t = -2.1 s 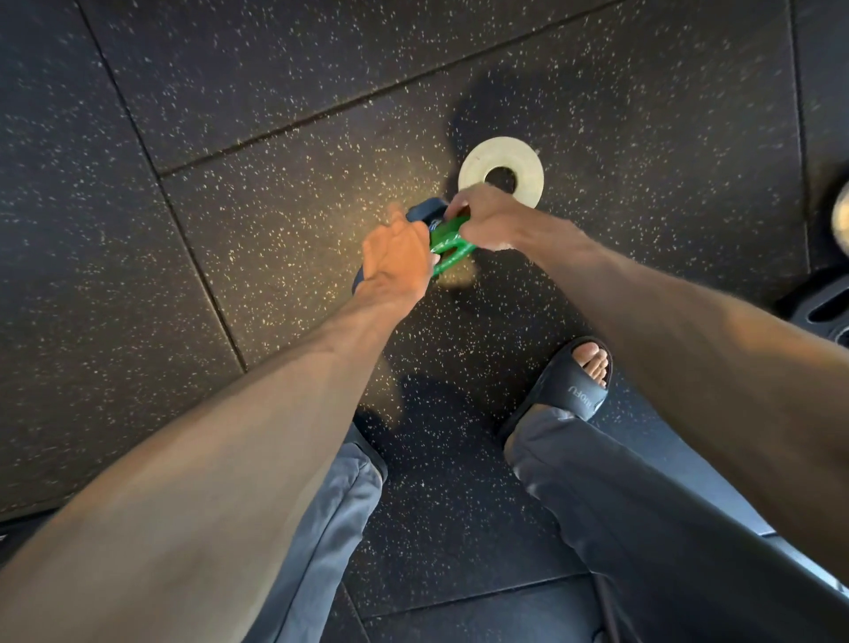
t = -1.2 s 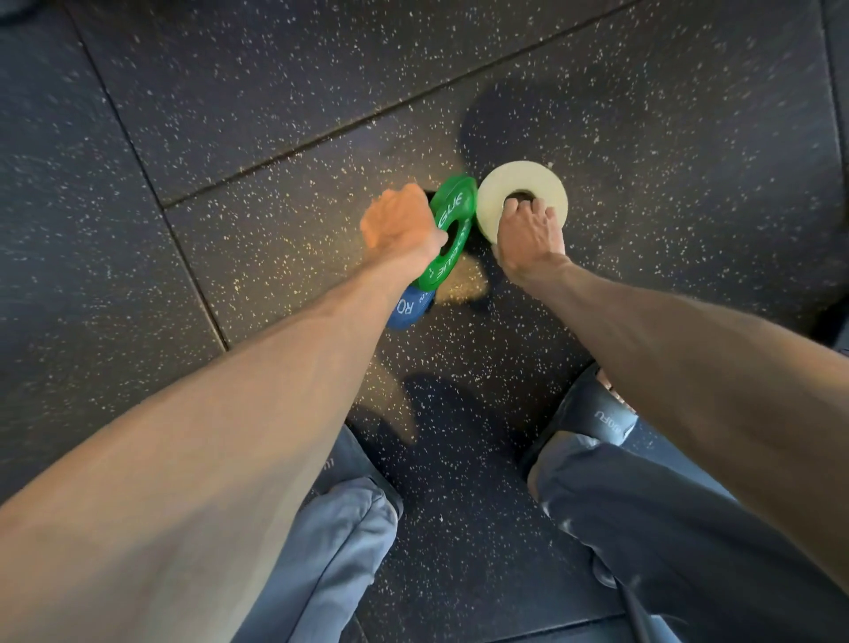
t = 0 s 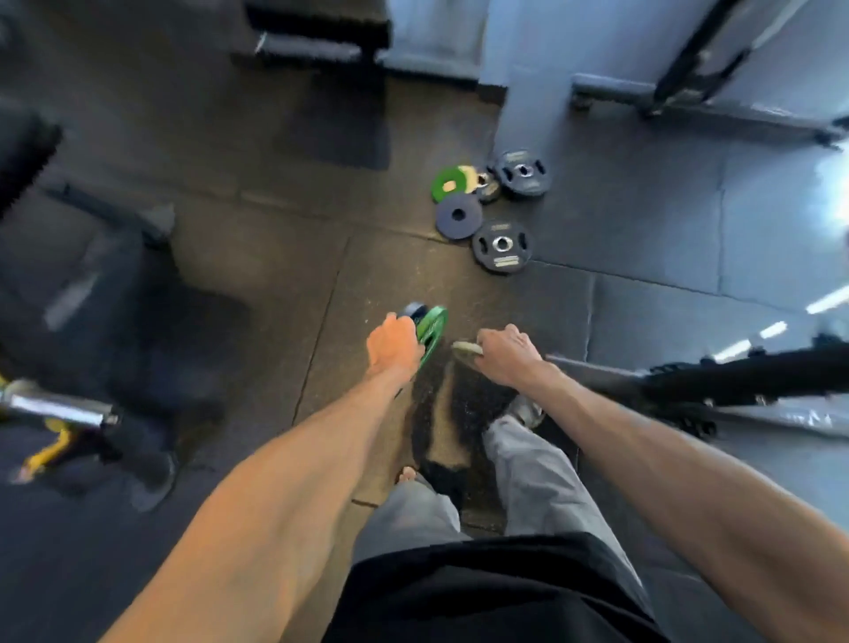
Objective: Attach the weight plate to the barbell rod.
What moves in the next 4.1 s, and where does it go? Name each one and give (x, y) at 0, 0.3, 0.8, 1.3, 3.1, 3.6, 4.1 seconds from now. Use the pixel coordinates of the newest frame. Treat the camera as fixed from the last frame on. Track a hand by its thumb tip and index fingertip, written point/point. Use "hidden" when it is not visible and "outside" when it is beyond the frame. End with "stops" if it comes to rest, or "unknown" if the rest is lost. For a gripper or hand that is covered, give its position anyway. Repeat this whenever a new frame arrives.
blue Rogue weight plate: (413, 325) (525, 355) (826, 530) outside outside outside outside
green Rogue weight plate: (430, 335) (525, 388) (834, 568) outside outside outside outside
small cream weight plate: (472, 350) (594, 435) outside outside outside outside outside
left hand: (424, 347)/(410, 338) (524, 385)/(505, 366) (831, 572)/(817, 534) outside outside outside outside
right hand: (485, 358)/(489, 353) (586, 426)/(587, 423) outside outside outside unknown

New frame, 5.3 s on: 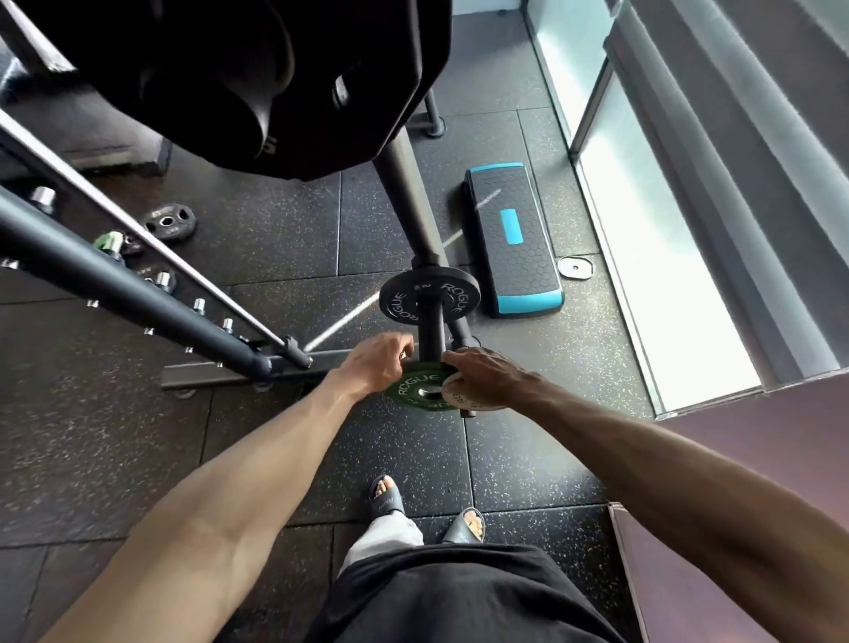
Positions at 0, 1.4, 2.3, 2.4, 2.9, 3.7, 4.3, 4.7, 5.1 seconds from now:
green Rogue weight plate: (423, 387) (435, 315) (424, 310) (424, 310) (424, 310) hidden hidden hidden hidden
small cream weight plate: (471, 392) (473, 386) (427, 335) (427, 326) (428, 329) hidden hidden hidden hidden
left hand: (393, 353)/(406, 357) (392, 314)/(390, 302) unknown
right hand: (447, 378)/(446, 368) (456, 359)/(459, 371) (451, 326)/(455, 329) (453, 320)/(457, 319) (331, 363)/(332, 362) outside outside outside outside

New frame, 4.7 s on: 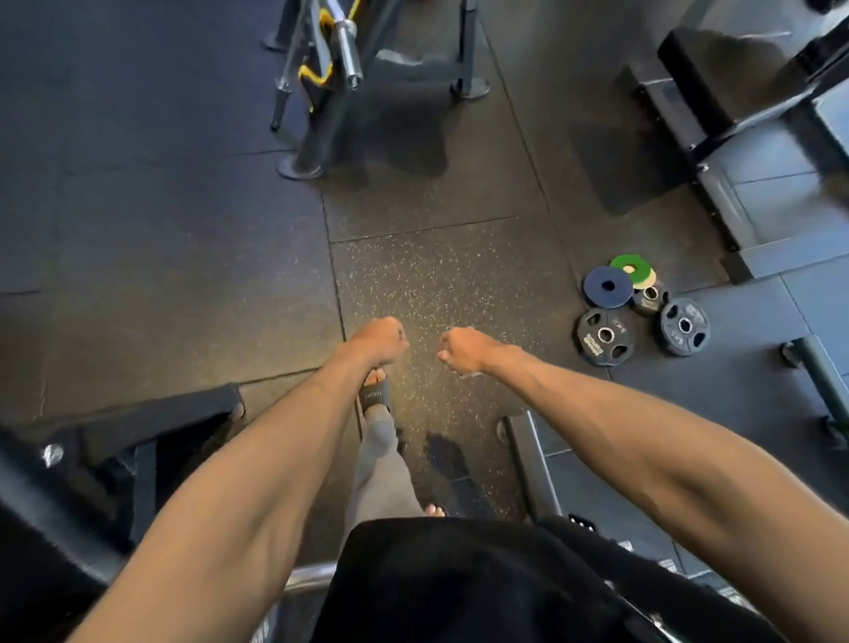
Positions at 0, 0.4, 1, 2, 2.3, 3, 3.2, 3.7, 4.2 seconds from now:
left hand: (402, 336)/(403, 346) (474, 200)/(468, 209) (622, 106)/(615, 112) (739, 108)/(733, 119) (756, 131)/(749, 139) (775, 223)/(768, 222) (752, 264)/(745, 264) (692, 312)/(687, 313) (662, 302)/(668, 308)
right hand: (447, 345)/(453, 354) (506, 219)/(502, 230) (640, 126)/(631, 138) (739, 115)/(727, 127) (759, 144)/(748, 152) (766, 235)/(755, 238) (747, 273)/(737, 276) (674, 316)/(665, 322) (664, 328)/(646, 325)

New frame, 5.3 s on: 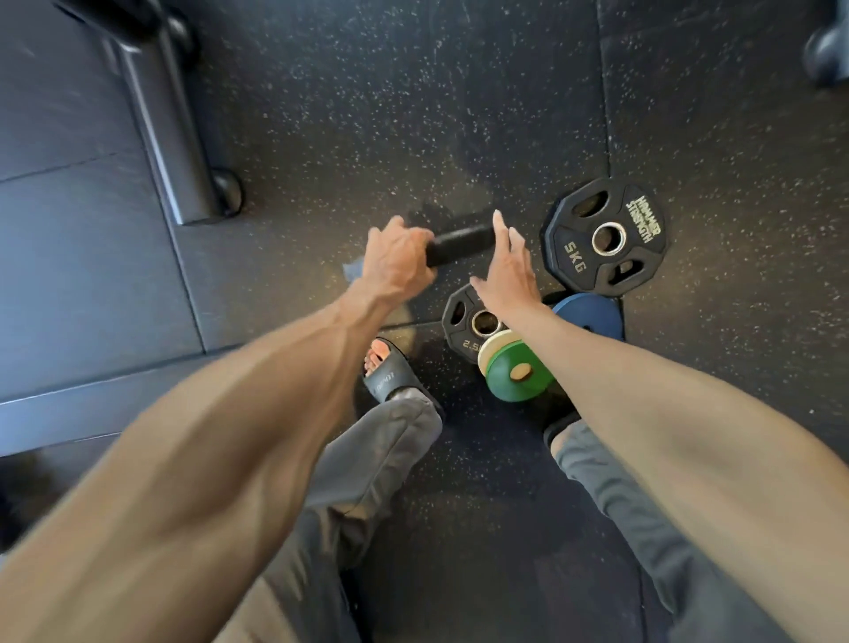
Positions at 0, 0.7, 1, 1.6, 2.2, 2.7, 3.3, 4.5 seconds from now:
black 5 kg Hammer Strength plate: (427, 251) outside hidden hidden hidden hidden hidden hidden

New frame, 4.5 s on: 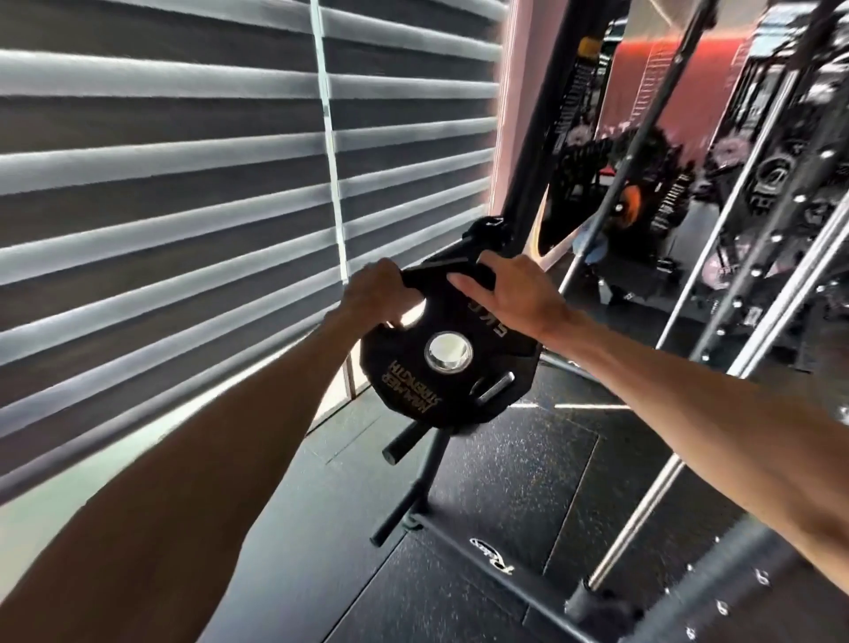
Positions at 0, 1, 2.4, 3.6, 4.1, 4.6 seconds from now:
black 5 kg Hammer Strength plate: (448, 350) (433, 273) (471, 246) hidden hidden hidden
left hand: (413, 292)/(399, 291) (410, 213)/(403, 221) (457, 202)/(464, 171) outside outside outside
right hand: (453, 268)/(478, 267) (442, 196)/(483, 206) (492, 190)/(521, 183) outside outside outside

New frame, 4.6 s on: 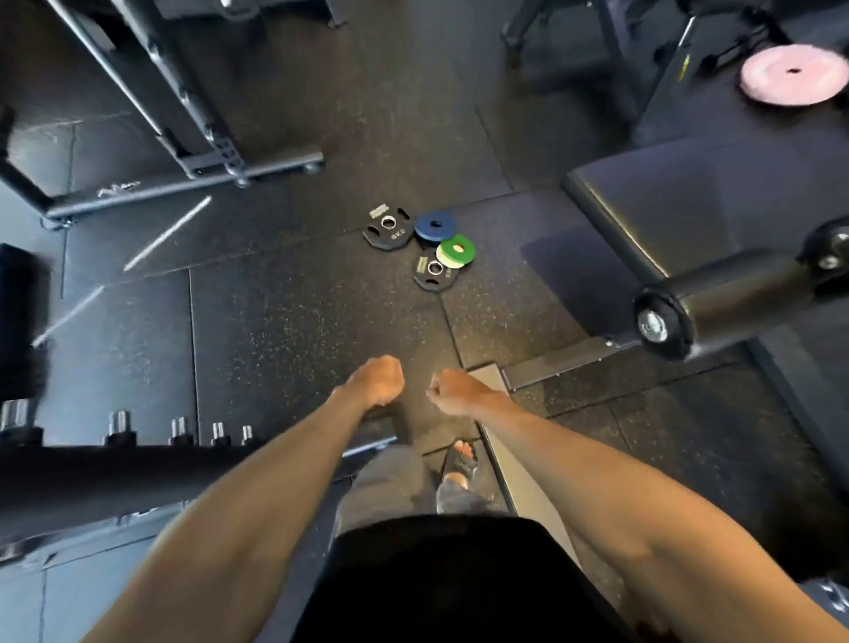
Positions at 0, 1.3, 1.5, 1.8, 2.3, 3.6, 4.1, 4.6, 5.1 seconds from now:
left hand: (388, 371)/(394, 380) (381, 203)/(385, 211) (378, 219)/(382, 224) (373, 233)/(363, 240) (374, 231)/(366, 239) (395, 225)/(394, 225) (392, 226)/(388, 228) (371, 245)/(368, 245) (378, 243)/(374, 250)
right hand: (432, 386)/(443, 401) (401, 196)/(405, 205) (396, 212)/(397, 215) (386, 235)/(384, 233) (385, 250)/(383, 229) (409, 222)/(402, 217) (432, 265)/(434, 266) (431, 283)/(429, 285) (432, 276)/(431, 275)

